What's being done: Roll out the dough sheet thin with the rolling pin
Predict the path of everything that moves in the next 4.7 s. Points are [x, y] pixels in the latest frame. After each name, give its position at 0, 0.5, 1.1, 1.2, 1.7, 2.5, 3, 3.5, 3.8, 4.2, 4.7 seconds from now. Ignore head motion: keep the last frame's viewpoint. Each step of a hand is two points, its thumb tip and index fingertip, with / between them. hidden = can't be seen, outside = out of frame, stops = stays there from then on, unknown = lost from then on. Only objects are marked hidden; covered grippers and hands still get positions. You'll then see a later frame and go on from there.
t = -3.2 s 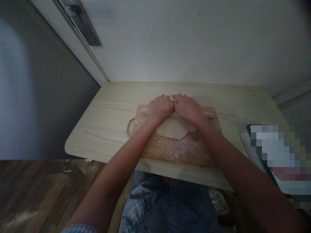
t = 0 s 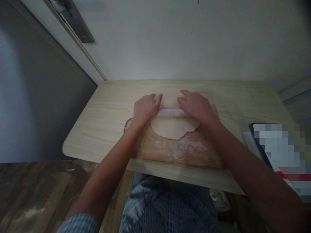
wooden rolling pin: [172, 113] [171, 111] [170, 121] [170, 124] [171, 143] [169, 117] [168, 113] [170, 115] [171, 114] [172, 118] [175, 128]
left hand: [162, 95]/[156, 102] [157, 93]/[154, 99] [158, 115]/[156, 111] [158, 121]/[156, 114] [160, 150]/[155, 134] [161, 103]/[155, 103] [158, 90]/[154, 96] [157, 100]/[153, 105] [155, 104]/[153, 106] [159, 110]/[156, 110] [164, 125]/[160, 111]
right hand: [180, 99]/[181, 93] [182, 95]/[182, 95] [183, 115]/[181, 111] [183, 122]/[182, 116] [185, 153]/[184, 136] [174, 107]/[176, 99] [173, 101]/[175, 96] [173, 96]/[175, 91] [174, 94]/[177, 91] [183, 105]/[184, 95] [188, 119]/[185, 108]

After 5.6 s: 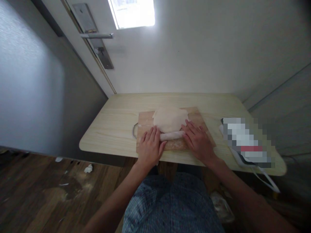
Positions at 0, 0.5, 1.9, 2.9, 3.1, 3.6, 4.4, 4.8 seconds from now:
wooden rolling pin: [172, 135] [171, 139] [193, 108] [205, 106] [200, 107] [199, 107] [194, 110] [190, 111]
pale dough sheet: [171, 120] [171, 120] [172, 114] [175, 125] [175, 126] [173, 115] [169, 125] [167, 130]
left hand: [165, 141]/[159, 130] [150, 142]/[152, 131] [167, 123]/[168, 122] [163, 119]/[163, 123] [164, 122]/[163, 125] [166, 109]/[167, 112] unknown
right hand: [184, 135]/[181, 127] [187, 141]/[185, 136] [204, 128]/[201, 128] [210, 126]/[205, 128] [207, 126]/[204, 128] [206, 126]/[204, 128] [203, 127]/[202, 128] [201, 128]/[201, 128]

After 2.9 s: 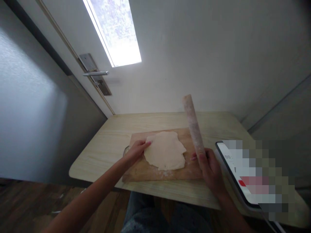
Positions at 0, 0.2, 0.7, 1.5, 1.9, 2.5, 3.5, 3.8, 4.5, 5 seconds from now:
wooden rolling pin: [195, 130] [190, 131] [189, 131] [185, 133] [181, 134] [178, 136] [171, 144] [158, 159] [162, 149] [165, 138]
pale dough sheet: [165, 150] [165, 151] [161, 141] [160, 151] [160, 156] stops
left hand: [154, 143]/[153, 148] [155, 146]/[153, 150] [153, 135]/[155, 138] unknown
right hand: [201, 153]/[198, 155] [198, 153]/[197, 154] [197, 154]/[197, 154] [194, 154]/[195, 154] [193, 155]/[194, 154] [191, 156]/[193, 155] [184, 159]/[185, 156] [175, 167]/[175, 161] [173, 144]/[174, 135] [172, 121]/[176, 115]

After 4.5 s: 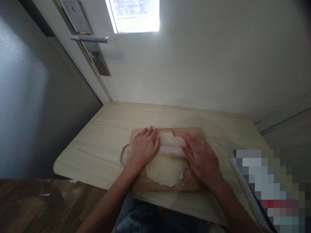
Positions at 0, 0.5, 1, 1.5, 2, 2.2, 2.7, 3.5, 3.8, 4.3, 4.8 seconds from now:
wooden rolling pin: [170, 151] [171, 137] [173, 138] [173, 153] [172, 154] [173, 152] [174, 143] [174, 133] [173, 134] [171, 139] [172, 150]
left hand: [158, 138]/[157, 130] [161, 118]/[158, 122] [161, 124]/[156, 127] [160, 147]/[157, 140] [159, 152]/[156, 143] [158, 148]/[157, 142] [161, 129]/[160, 126] [162, 114]/[161, 116] [161, 116]/[159, 118] [161, 131]/[158, 129] [161, 148]/[151, 137]
right hand: [184, 147]/[185, 135] [183, 117]/[187, 111] [187, 128]/[187, 122] [189, 152]/[189, 140] [189, 152]/[186, 141] [190, 152]/[187, 141] [188, 137]/[186, 127] [189, 119]/[188, 119] [189, 123]/[187, 123] [187, 135]/[185, 129] [188, 152]/[185, 140]

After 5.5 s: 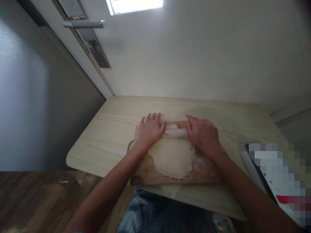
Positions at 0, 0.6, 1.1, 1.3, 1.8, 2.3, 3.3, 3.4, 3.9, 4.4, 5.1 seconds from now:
wooden rolling pin: [174, 132] [173, 126] [172, 125] [172, 125] [174, 134] [175, 137] [174, 127] [173, 125] [172, 121] [172, 124] [174, 139]
left hand: [164, 122]/[160, 114] [161, 108]/[157, 114] [160, 106]/[157, 109] [159, 110]/[156, 113] [158, 127]/[157, 129] [158, 131]/[158, 127] [162, 113]/[159, 113] [161, 111]/[159, 112] [159, 107]/[157, 109] [158, 112]/[157, 112] [162, 141]/[152, 128]
right hand: [188, 122]/[187, 116] [186, 112]/[186, 110] [187, 113]/[186, 114] [189, 116]/[187, 115] [193, 135]/[188, 128] [196, 140]/[188, 129] [191, 115]/[187, 107] [191, 113]/[188, 105] [191, 108]/[188, 102] [190, 114]/[190, 105] [191, 143]/[187, 131]

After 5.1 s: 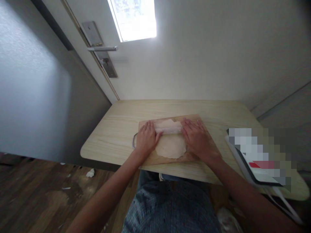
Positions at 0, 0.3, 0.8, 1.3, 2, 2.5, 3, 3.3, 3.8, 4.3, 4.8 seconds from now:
wooden rolling pin: [170, 129] [170, 127] [170, 124] [168, 121] [169, 119] [168, 123] [167, 132] [167, 134] [169, 139] [173, 136] [175, 132]
left hand: [161, 131]/[153, 123] [161, 122]/[155, 116] [162, 114]/[158, 112] [161, 107]/[157, 113] [159, 105]/[156, 114] [158, 118]/[155, 123] [158, 135]/[155, 126] [160, 141]/[155, 135] [159, 141]/[157, 134] [165, 124]/[164, 122] [171, 114]/[167, 118]
right hand: [183, 130]/[181, 123] [180, 125]/[180, 119] [180, 118]/[179, 115] [178, 114]/[179, 114] [178, 114]/[180, 118] [178, 124]/[177, 123] [183, 142]/[177, 135] [181, 137]/[177, 133] [183, 144]/[181, 141] [181, 144]/[181, 135] [181, 134]/[184, 124]

